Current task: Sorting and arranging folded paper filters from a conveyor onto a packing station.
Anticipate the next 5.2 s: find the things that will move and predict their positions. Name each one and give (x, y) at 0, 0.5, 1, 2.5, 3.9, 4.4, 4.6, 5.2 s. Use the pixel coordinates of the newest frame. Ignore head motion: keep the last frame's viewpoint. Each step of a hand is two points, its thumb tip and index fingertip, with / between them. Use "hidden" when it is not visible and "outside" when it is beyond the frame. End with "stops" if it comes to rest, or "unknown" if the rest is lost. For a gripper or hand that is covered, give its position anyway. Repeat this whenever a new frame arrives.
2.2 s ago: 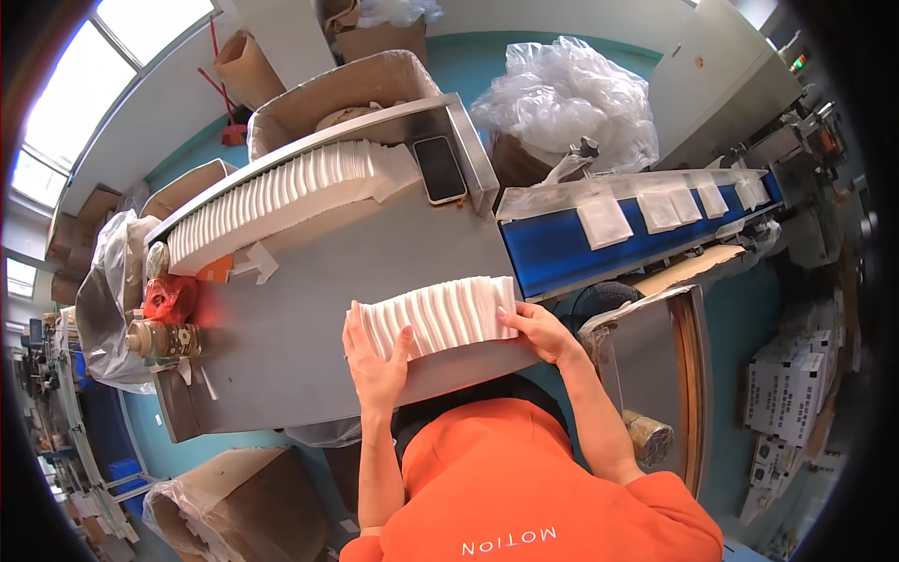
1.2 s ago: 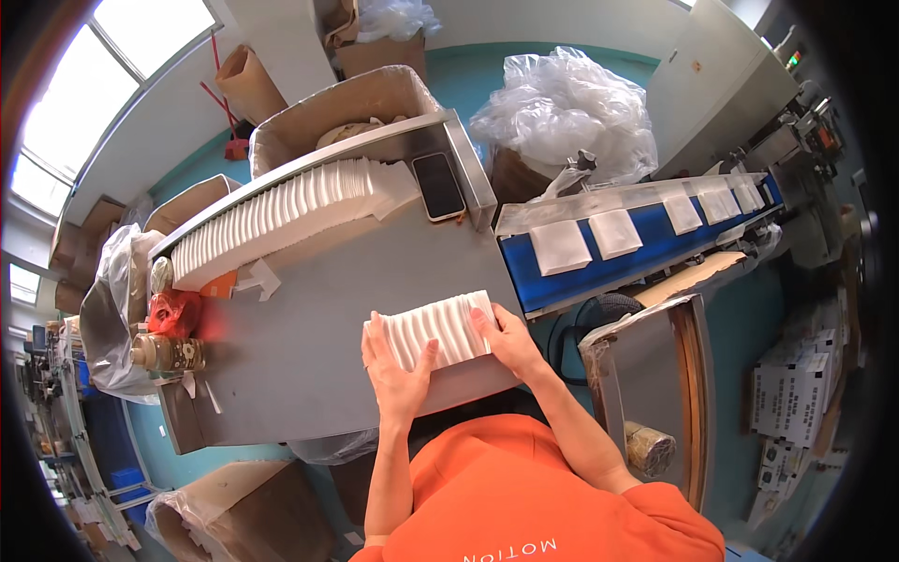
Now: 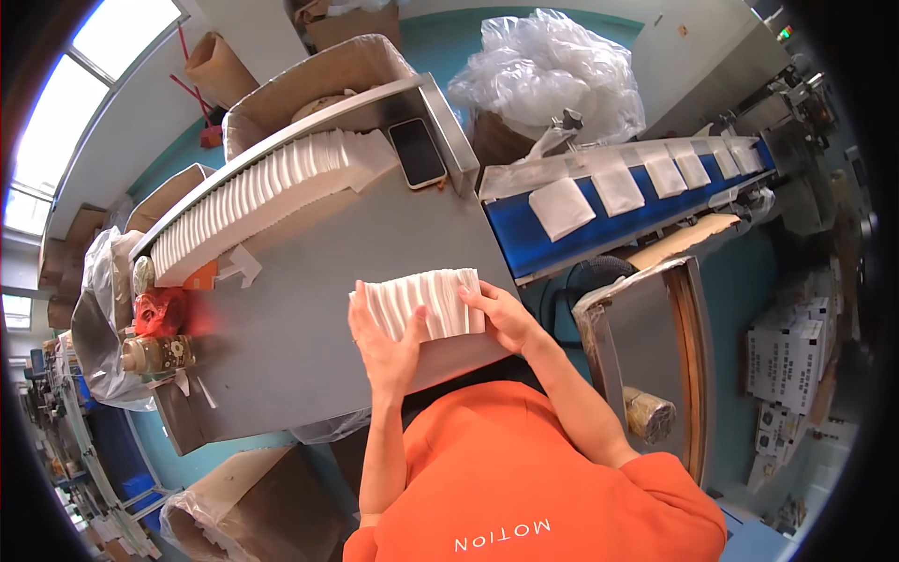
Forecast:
stack of folded white filters: (419, 305) (434, 307) (430, 314) (398, 303) (430, 303) (428, 305) (431, 306) (424, 301)
small white filter bundle: hidden hidden hidden hidden hidden (464, 284) (504, 241) (542, 213)
left hand: (420, 310)/(358, 285) (446, 320)/(381, 283) (446, 319)/(383, 286) (435, 298)/(372, 263) (460, 311)/(400, 283) (454, 309)/(409, 285) (453, 307)/(416, 280) (440, 302)/(417, 285)
right hand: (463, 288)/(450, 290) (457, 293)/(454, 289) (444, 291)/(449, 285) (426, 277)/(435, 275) (467, 285)/(456, 284) (463, 282)/(453, 281) (504, 256)/(493, 258) (491, 270)/(485, 267)

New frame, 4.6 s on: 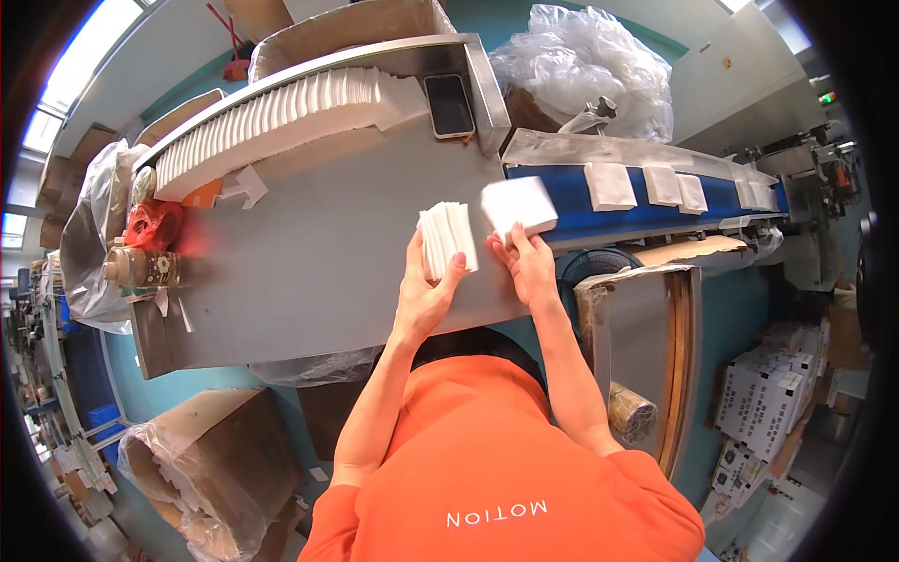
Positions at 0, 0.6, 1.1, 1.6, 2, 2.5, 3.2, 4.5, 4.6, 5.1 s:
stack of folded white filters: (447, 239) (438, 235) (520, 205) (592, 182) (592, 182) (592, 182) (592, 182) hidden hidden hidden
small white filter bundle: (518, 208) (561, 189) (561, 189) hidden hidden hidden hidden hidden hidden hidden
small white filter bundle: hidden (488, 230) (585, 185) (585, 185) hidden hidden hidden hidden hidden hidden
small white filter bundle: hidden hidden hidden hidden (393, 98) (389, 100) (369, 132) (381, 221) (378, 226) (361, 229)
creased white paper strip: hidden hidden hidden hidden hidden hidden hidden (347, 185) (346, 191) (229, 217)
left hand: (460, 258)/(425, 227) (446, 252)/(425, 233) (461, 271)/(448, 244) (397, 249)/(384, 235) (403, 250)/(390, 236) unknown
right hand: (517, 221)/(505, 222) (500, 233)/(495, 230) (530, 222)/(518, 222) (420, 142)/(412, 145) (384, 105)/(384, 107) (366, 99)/(373, 110) (412, 134)/(406, 116) (404, 234)/(404, 191) (403, 235)/(401, 202) (375, 207)/(370, 189)

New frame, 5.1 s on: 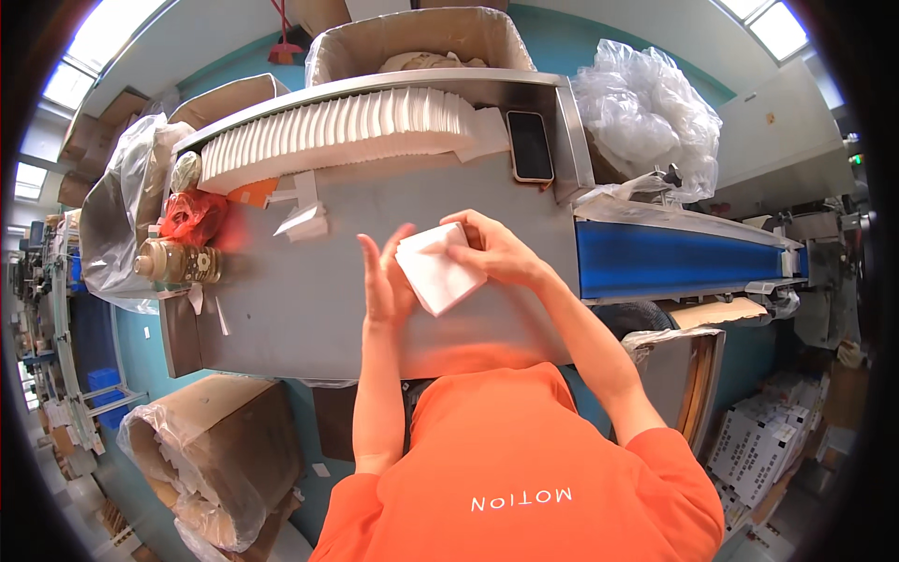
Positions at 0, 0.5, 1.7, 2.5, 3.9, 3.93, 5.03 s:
small white filter bundle: (440, 267) (420, 256) (477, 257) (567, 291) (659, 228) (676, 214) (676, 214)
single white filter sheet: hidden (490, 128) (502, 191) hidden hidden hidden hidden
left hand: (372, 238)/(404, 225) (410, 253)/(409, 235) (468, 269)/(468, 247) (500, 293)/(493, 233) (366, 229)/(336, 211) (361, 223)/(332, 207) (344, 205)/(330, 194)
right hand: (453, 244)/(447, 221) (495, 136)/(504, 127) (533, 185)/(527, 178) (509, 294)/(521, 261) (609, 245)/(638, 241) (590, 233)/(613, 223) (361, 136)/(422, 86)

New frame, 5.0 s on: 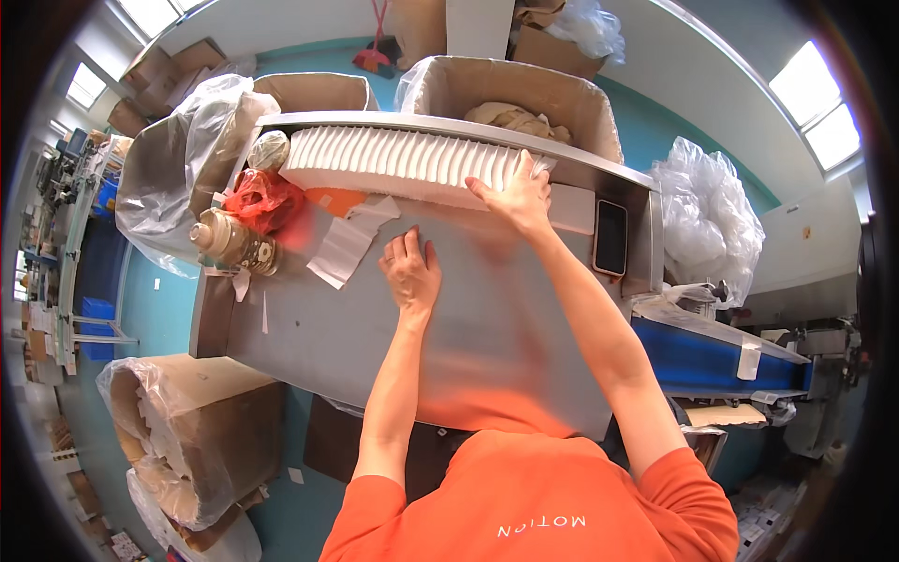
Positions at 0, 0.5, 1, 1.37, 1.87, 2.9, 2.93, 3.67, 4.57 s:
stack of folded white filters: hidden hidden hidden hidden hidden (501, 172) (501, 172) (502, 173) (532, 222)
right hand: (467, 185)/(532, 152) (464, 187)/(528, 153) (465, 186)/(527, 153) (468, 187)/(527, 153) (474, 186)/(525, 153) (464, 198)/(524, 153) (463, 198)/(524, 153) (468, 189)/(524, 152) (534, 247)/(574, 182)

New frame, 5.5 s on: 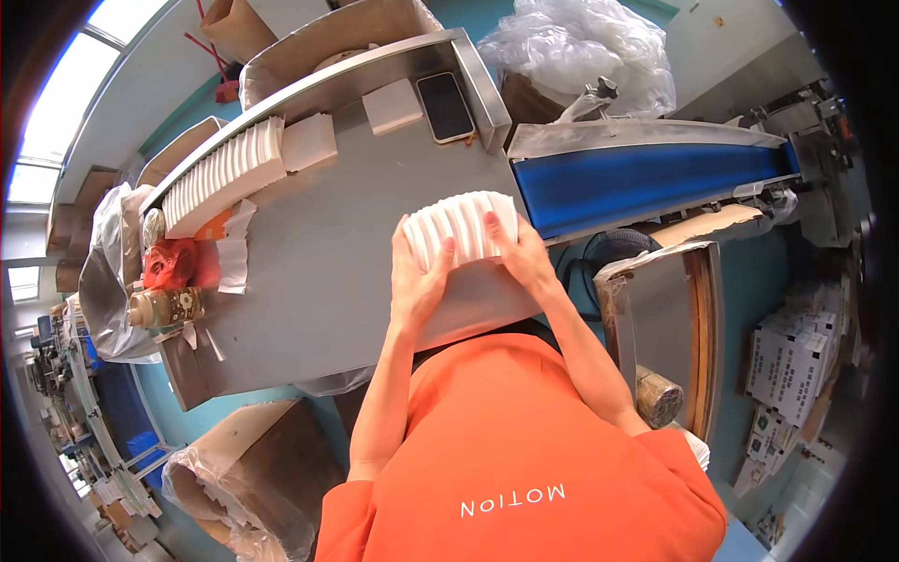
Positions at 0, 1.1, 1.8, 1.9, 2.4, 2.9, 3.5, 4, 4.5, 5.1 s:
stack of folded white filters: (461, 229) (480, 240) (480, 237) (484, 239) (493, 238) (490, 237) (496, 237) hidden hidden hidden
small white filter bundle: hidden (560, 199) (663, 168) (663, 168) (663, 168) (663, 168) hidden hidden hidden hidden
small white filter bundle: hidden hidden (509, 231) (523, 239) (557, 184) (557, 184) (557, 184) hidden hidden hidden
small white filter bundle: hidden hidden hidden hidden hidden (535, 209) (621, 167) hidden hidden hidden
tape-wrapped cylindrical weight: (657, 398) (657, 398) (657, 398) (657, 398) (657, 398) (657, 398) (657, 398) (657, 398) (665, 403) (673, 442)
tape-wrapped cylindrical weight: hidden hidden hidden hidden hidden hidden hidden (660, 434) (660, 434) (695, 436)
left hand: (450, 243)/(405, 223) (489, 254)/(429, 225) (501, 255)/(444, 223) (503, 256)/(445, 223) (501, 251)/(458, 221) (500, 251)/(466, 222) (511, 266)/(480, 226) (504, 280)/(497, 255) (633, 403)/(675, 389) (673, 423)/(686, 399)
right hand: (492, 220)/(492, 219) (535, 226)/(524, 228) (505, 232)/(499, 235) (512, 233)/(503, 237) (527, 220)/(522, 223) (539, 221)/(531, 223) (522, 226)/(512, 231) (509, 301)/(501, 302) (674, 452)/(676, 456) (674, 462)/(686, 464)

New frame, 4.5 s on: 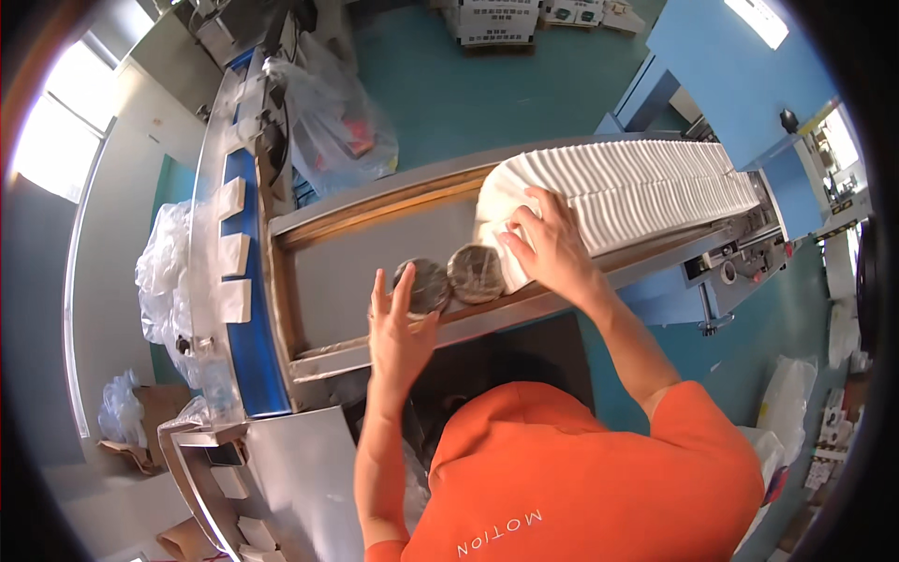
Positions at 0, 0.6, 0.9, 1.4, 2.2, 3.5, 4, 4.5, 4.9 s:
long row of folded white filters: (590, 225) (590, 225) (590, 225) (580, 229) (362, 338) (321, 494) (309, 489) (310, 487) (316, 490)
tape-wrapped cylindrical weight: (420, 288) (477, 261) (470, 211) (470, 211) (470, 211) (470, 211) (576, 230) (614, 221) (640, 224)
tape-wrapped cylindrical weight: (475, 274) (496, 192) stops
left hand: (431, 318)/(407, 270) (457, 258)/(439, 228) (416, 279)/(399, 262) (439, 276)/(418, 268) (314, 412)/(273, 396) (401, 507)/(394, 501) (377, 513)/(376, 501) (379, 514)/(378, 502) (383, 515)/(384, 501)
right hand: (502, 243)/(513, 233) (530, 224)/(541, 197) (688, 208)/(699, 203) (669, 212)/(673, 211) (488, 279)/(492, 217) (377, 246)/(366, 208) (553, 239)/(586, 204) (648, 216)/(655, 205) (514, 314)/(516, 307)

